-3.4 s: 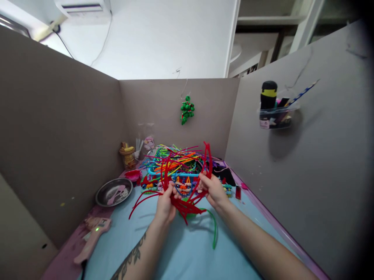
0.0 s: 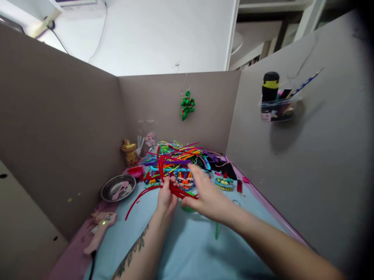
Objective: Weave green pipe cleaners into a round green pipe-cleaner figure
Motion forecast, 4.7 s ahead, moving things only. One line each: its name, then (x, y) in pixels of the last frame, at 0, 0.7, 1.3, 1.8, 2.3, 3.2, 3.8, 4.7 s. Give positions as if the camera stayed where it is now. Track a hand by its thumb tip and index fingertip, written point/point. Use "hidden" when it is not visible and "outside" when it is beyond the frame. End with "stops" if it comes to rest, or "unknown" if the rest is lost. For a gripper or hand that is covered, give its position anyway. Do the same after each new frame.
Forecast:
bunch of red pipe cleaners: (172, 187) (178, 138) (182, 147) stops
round green pipe-cleaner figure: (188, 207) (188, 207) (188, 207) (192, 202) (180, 177) (162, 175) (160, 175) (163, 175)
left hand: (169, 176)/(171, 181) (131, 178)/(135, 176) (179, 181)/(177, 179) (193, 198)/(189, 191) (178, 181)/(173, 175) (159, 175)/(156, 174) (157, 175)/(155, 172) (158, 176)/(158, 173)
right hand: (183, 199)/(185, 175) (186, 141)/(186, 140) (203, 184)/(199, 185) (201, 205)/(200, 204) (215, 183)/(213, 183) (183, 197)/(185, 191) (205, 183)/(210, 186) unknown

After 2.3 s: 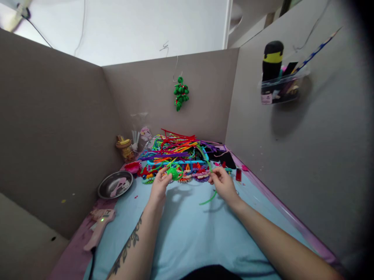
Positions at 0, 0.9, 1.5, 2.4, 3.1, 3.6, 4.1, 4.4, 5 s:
round green pipe-cleaner figure: (175, 171) (157, 170) (155, 170) (159, 170) (154, 171) (151, 170) (162, 172) (182, 176) (188, 180)
left hand: (173, 174)/(169, 168) (153, 170)/(151, 169) (151, 170)/(150, 167) (153, 171)/(153, 168) (149, 171)/(148, 169) (146, 172)/(146, 170) (161, 174)/(157, 170) (180, 179)/(175, 173) (188, 184)/(183, 176)
right hand: (212, 174)/(210, 174) (180, 190)/(182, 183) (199, 176)/(205, 179) unknown

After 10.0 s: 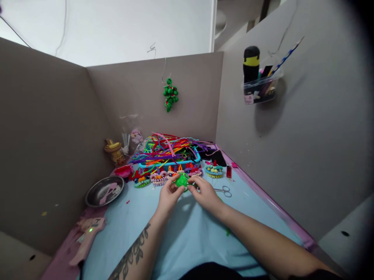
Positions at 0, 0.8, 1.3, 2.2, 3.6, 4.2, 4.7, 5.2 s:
left hand: (185, 187)/(180, 176) (186, 188)/(183, 177) (184, 185)/(178, 174) (185, 188)/(183, 176) (185, 187)/(181, 178) (183, 185)/(178, 176) (183, 183)/(174, 177) (182, 183)/(172, 180)
right hand: (189, 187)/(187, 185) (189, 186)/(191, 189) (191, 185)/(188, 186) (190, 186)/(191, 190) (191, 184)/(188, 183) (191, 183)/(191, 186) (189, 185)/(189, 187) (187, 190)/(186, 193)

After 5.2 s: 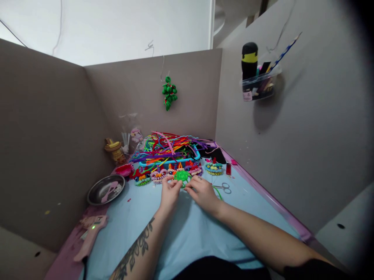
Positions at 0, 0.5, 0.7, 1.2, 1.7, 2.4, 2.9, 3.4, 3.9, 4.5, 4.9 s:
round green pipe-cleaner figure: (182, 178) (183, 178) (182, 179) (184, 179) (185, 180) (186, 183) (170, 175) (167, 174) (167, 175) (182, 180) (184, 180)
left hand: (182, 180)/(173, 178) (183, 180)/(173, 176) (183, 181)/(173, 176) (184, 181)/(175, 177) (185, 182)/(177, 176) (184, 183)/(183, 179) (169, 174)/(167, 171) (165, 173)/(162, 170) (166, 174)/(163, 171) (177, 179)/(176, 176) (179, 181)/(178, 177)
right hand: (186, 187)/(186, 190) (189, 184)/(187, 185) (189, 183)/(188, 185) (191, 179)/(191, 183) (190, 180)/(192, 185) (189, 181)/(191, 187) (197, 170)/(197, 168) (196, 178)/(200, 182) (194, 174)/(199, 179) (194, 172)/(195, 176) (189, 178)/(190, 181)

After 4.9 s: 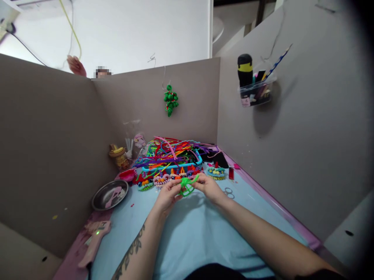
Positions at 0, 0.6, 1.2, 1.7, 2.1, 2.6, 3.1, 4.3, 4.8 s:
round green pipe-cleaner figure: (186, 185) (179, 181) (184, 183) (186, 185) (184, 182) stops
left hand: (181, 186)/(180, 182) (176, 181)/(173, 178) (181, 184)/(179, 180) (183, 185)/(181, 182) (179, 182)/(177, 179) (184, 185)/(180, 182) (182, 183)/(178, 180) (188, 188)/(185, 182) (187, 186)/(179, 177)
right hand: (191, 183)/(192, 186) (193, 184)/(193, 176) (193, 180)/(193, 180) (194, 180)/(193, 177) (189, 187)/(194, 168) (184, 191)/(180, 188) (183, 213)/(177, 216) (190, 182)/(191, 185) (190, 184)/(190, 185)

